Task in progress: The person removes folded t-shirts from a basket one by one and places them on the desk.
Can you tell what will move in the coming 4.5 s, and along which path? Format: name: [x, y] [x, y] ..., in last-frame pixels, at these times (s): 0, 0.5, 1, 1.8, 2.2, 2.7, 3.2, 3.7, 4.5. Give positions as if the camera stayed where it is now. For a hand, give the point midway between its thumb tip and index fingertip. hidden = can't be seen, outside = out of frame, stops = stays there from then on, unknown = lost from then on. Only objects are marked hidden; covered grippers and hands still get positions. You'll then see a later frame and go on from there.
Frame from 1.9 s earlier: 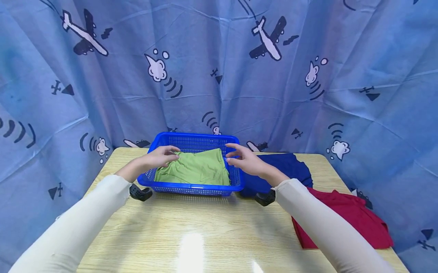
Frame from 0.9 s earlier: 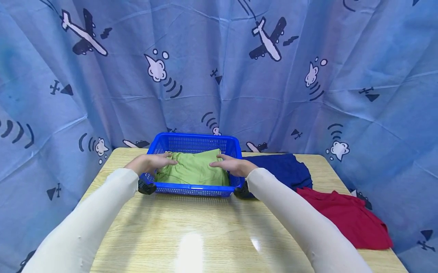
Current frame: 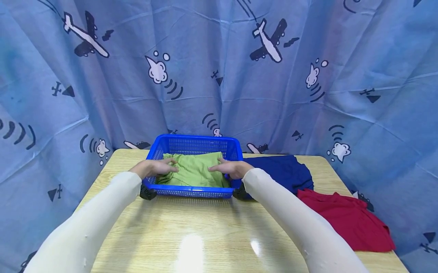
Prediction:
folded light green t-shirt: [194, 171] [195, 172] [195, 172] [196, 172] [196, 171] [194, 168] [193, 166] [193, 166] [198, 163]
left hand: [186, 166] [186, 172] [188, 175] [189, 173] [185, 173] [181, 162] [175, 157] [173, 156] [176, 152]
right hand: [221, 164] [218, 168] [217, 170] [218, 170] [219, 169] [222, 160] [224, 155] [226, 154] [235, 150]

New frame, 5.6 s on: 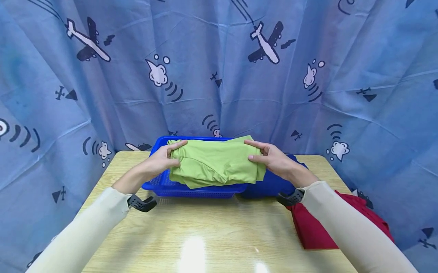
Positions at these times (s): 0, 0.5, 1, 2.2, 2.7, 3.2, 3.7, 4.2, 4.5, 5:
folded light green t-shirt: [216, 162] [229, 162] [244, 165] [279, 188] [289, 194] [297, 204] [294, 213] [285, 219] [283, 223] [282, 223]
left hand: [192, 152] [201, 149] [215, 154] [248, 175] [260, 182] [270, 193] [264, 205] [254, 212] [254, 217] [253, 221]
right hand: [253, 148] [267, 148] [282, 152] [316, 174] [324, 181] [330, 190] [327, 201] [318, 210] unknown

